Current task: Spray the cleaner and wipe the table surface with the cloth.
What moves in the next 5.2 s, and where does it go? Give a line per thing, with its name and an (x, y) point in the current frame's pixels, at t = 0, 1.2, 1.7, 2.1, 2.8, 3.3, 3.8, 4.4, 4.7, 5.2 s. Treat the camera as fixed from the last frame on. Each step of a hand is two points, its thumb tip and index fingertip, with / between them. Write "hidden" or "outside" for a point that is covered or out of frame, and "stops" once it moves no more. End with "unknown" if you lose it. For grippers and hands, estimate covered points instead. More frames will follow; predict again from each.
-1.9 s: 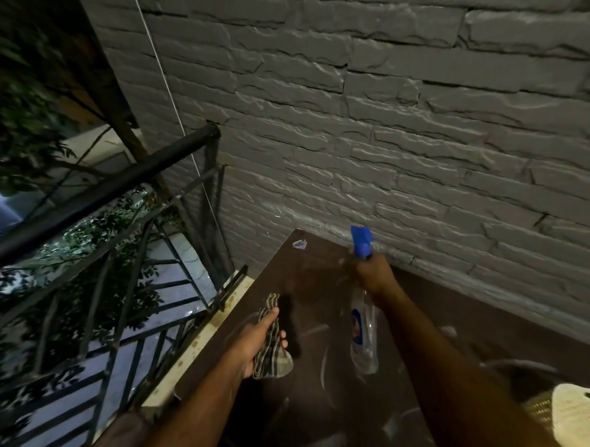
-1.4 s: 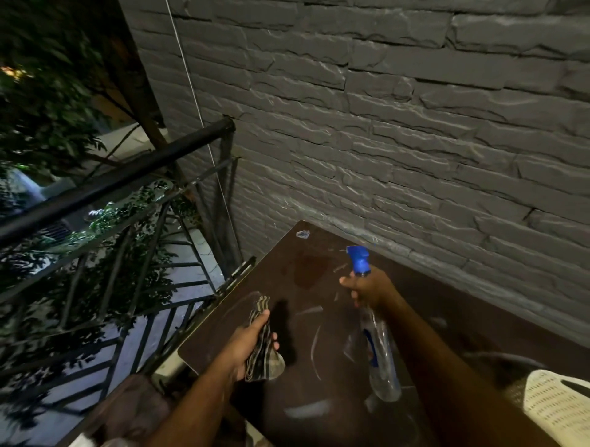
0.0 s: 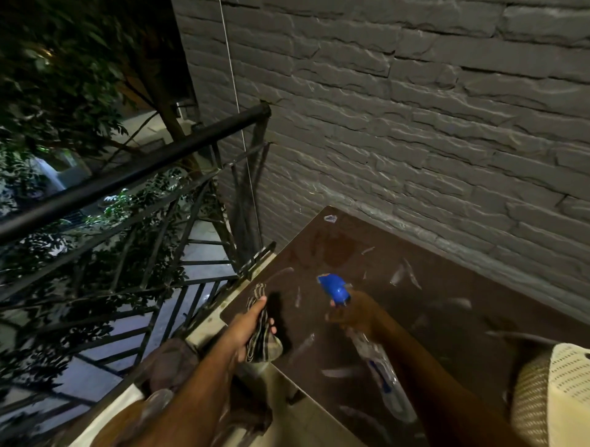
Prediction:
striped cleaning cloth: (261, 330) (226, 351) (246, 340) (266, 320) (315, 203) (332, 218) (337, 212) (339, 217) (332, 213) (333, 225)
clear spray bottle with blue nozzle: (369, 350) (358, 408) (363, 344) (402, 305) (375, 238) (368, 221) (365, 219) (364, 214) stops
left hand: (266, 298)/(274, 324) (238, 319)/(246, 337) (251, 306)/(262, 326) (274, 289)/(270, 308) (321, 207)/(314, 202) (328, 220)/(333, 215) (333, 215)/(339, 208) (335, 221)/(343, 215) (332, 218)/(341, 213) (326, 226)/(337, 221)
right hand: (328, 316)/(331, 307) (308, 367)/(310, 357) (322, 304)/(333, 295) (372, 252)/(382, 253) (360, 199)/(365, 207) (358, 194)/(359, 205) (355, 196)/(357, 205) (354, 193)/(354, 202) stops

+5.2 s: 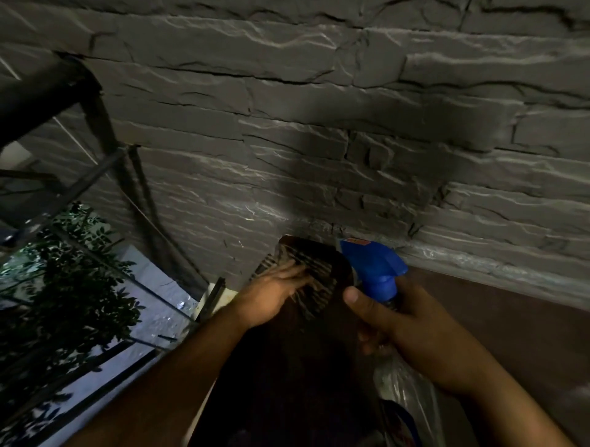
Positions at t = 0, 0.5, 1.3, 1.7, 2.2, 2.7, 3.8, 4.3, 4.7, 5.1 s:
striped cleaning cloth: (302, 277) (302, 275) (278, 307) (297, 295) (308, 330) (276, 344) (245, 409) (227, 389) (232, 437) outside
clear spray bottle with blue nozzle: (398, 369) (385, 394) (406, 374) (383, 394) (373, 437) outside outside outside outside outside
left hand: (290, 282)/(308, 267) (313, 288)/(312, 263) (277, 320)/(274, 303) (299, 306)/(295, 287) (311, 337)/(308, 313) (280, 345)/(278, 320) (248, 408)/(247, 376) (226, 391)/(222, 362) outside/(231, 408) outside
right hand: (348, 296)/(348, 296) (341, 321)/(338, 314) (367, 312)/(366, 320) (339, 325)/(343, 329) (319, 328)/(330, 334) (345, 404)/(354, 404) outside outside outside outside

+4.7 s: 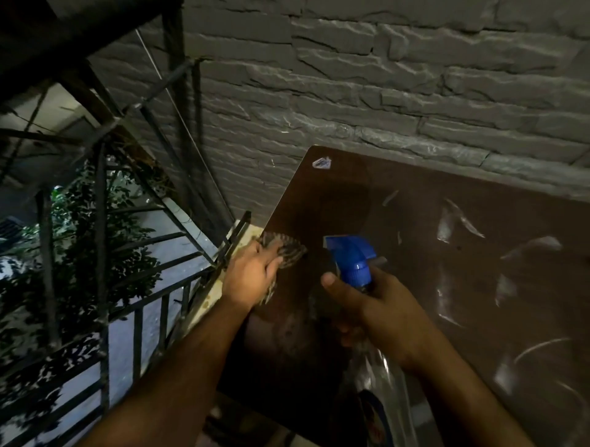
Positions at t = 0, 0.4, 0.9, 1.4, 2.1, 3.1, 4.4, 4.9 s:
striped cleaning cloth: (278, 255) (270, 294) (253, 300) (256, 286) (264, 311) (265, 339) (301, 247) (327, 268)
clear spray bottle with blue nozzle: (376, 359) (375, 392) (387, 442) outside outside (379, 444) (397, 320) (467, 289)
left hand: (278, 259)/(277, 240) (269, 300)/(269, 277) (252, 298)/(247, 277) (258, 287)/(257, 265) (278, 332)/(283, 306) (264, 343)/(270, 316) (308, 248)/(305, 233) (330, 271)/(333, 254)
right hand: (324, 277)/(331, 283) (312, 300)/(319, 305) (316, 341)/(319, 339) (295, 421)/(313, 416) (314, 399)/(323, 389) (303, 371)/(314, 366) (354, 251)/(360, 259) (436, 221)/(427, 232)

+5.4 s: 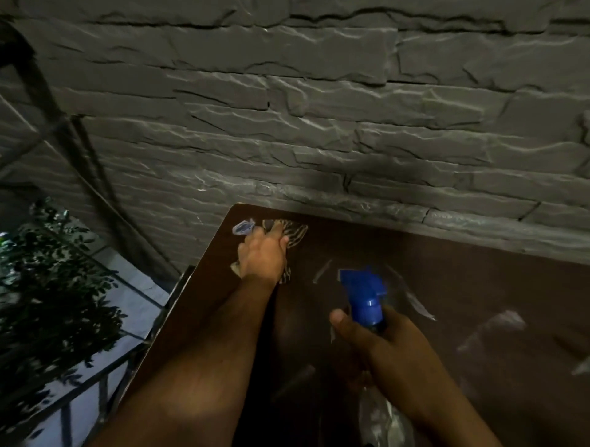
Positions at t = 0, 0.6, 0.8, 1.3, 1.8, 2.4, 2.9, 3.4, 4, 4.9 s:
striped cleaning cloth: (278, 240) (279, 226) (278, 229) (277, 257) (303, 230) (330, 231) (366, 262) (344, 250) (349, 270) (306, 265)
clear spray bottle with blue nozzle: (380, 387) (401, 326) (413, 366) (459, 446) (447, 365) (419, 324) (445, 336) (436, 359) (453, 388) (448, 443)
left hand: (285, 235)/(278, 221) (278, 219)/(272, 210) (279, 224)/(273, 213) (288, 256)/(281, 239) (312, 229)/(304, 220) (334, 225)/(330, 219) (354, 258)/(361, 247) (350, 256)/(351, 246) (351, 279)/(357, 266) (307, 273)/(310, 254)
right hand: (329, 311)/(341, 326) (356, 250)/(371, 263) (361, 288)/(376, 307) (380, 346)/(396, 361) (390, 288)/(402, 310) (374, 260)/(384, 276) (402, 264)/(408, 285) (395, 285)/(400, 304) (408, 301)/(411, 319) (400, 343)/(402, 349)

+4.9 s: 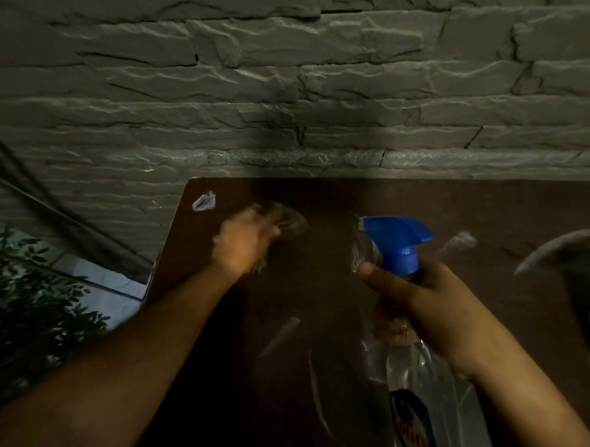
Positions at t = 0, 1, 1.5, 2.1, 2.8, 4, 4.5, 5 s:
striped cleaning cloth: (275, 228) (227, 272) (264, 323) (263, 301) (306, 363) (291, 367) (243, 391) (223, 391)
clear spray bottle with blue nozzle: (415, 350) outside outside outside outside outside outside outside
left hand: (277, 234)/(277, 216) (242, 274)/(235, 258) (266, 322)/(269, 294) (268, 303)/(273, 279) (289, 348)/(302, 327) (299, 403)/(303, 376) (247, 400)/(245, 366) (224, 396)/(216, 363)
right hand: (365, 277)/(370, 283) outside outside outside outside/(359, 445) outside outside outside

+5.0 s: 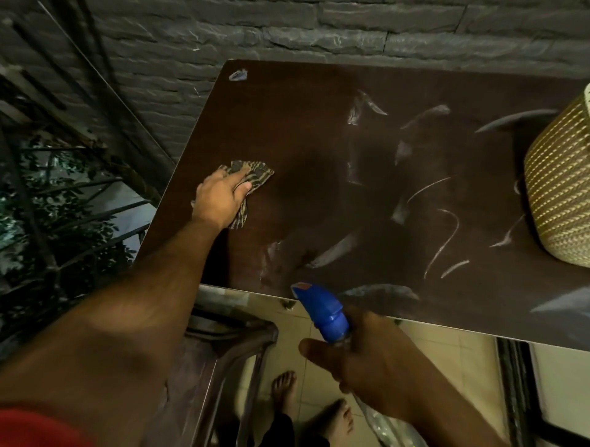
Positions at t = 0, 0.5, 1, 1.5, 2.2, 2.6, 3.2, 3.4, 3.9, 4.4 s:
striped cleaning cloth: (245, 182) (293, 264) (299, 270) (310, 275) (306, 251) (316, 145) (326, 71) (328, 69) (327, 75) (329, 89)
clear spray bottle with blue nozzle: (369, 398) (411, 348) (422, 335) (436, 331) (462, 307) (426, 225) (409, 85) (417, 81) (429, 111) (440, 138)
left hand: (246, 180)/(242, 165) (288, 275)/(302, 257) (288, 269)/(299, 253) (303, 298)/(316, 279) (304, 259)/(311, 238) (321, 138)/(321, 125) (329, 62)/(321, 65) (329, 63)/(321, 66) (329, 68)/(323, 69) (333, 85)/(326, 81)
right hand: (306, 340)/(320, 329) (356, 278)/(364, 275) (366, 268)/(370, 274) (382, 263)/(378, 265) (405, 235)/(406, 246) (378, 177)/(385, 192) (383, 39)/(389, 58) (399, 36)/(407, 50) (400, 74)/(409, 80) (407, 101)/(416, 105)

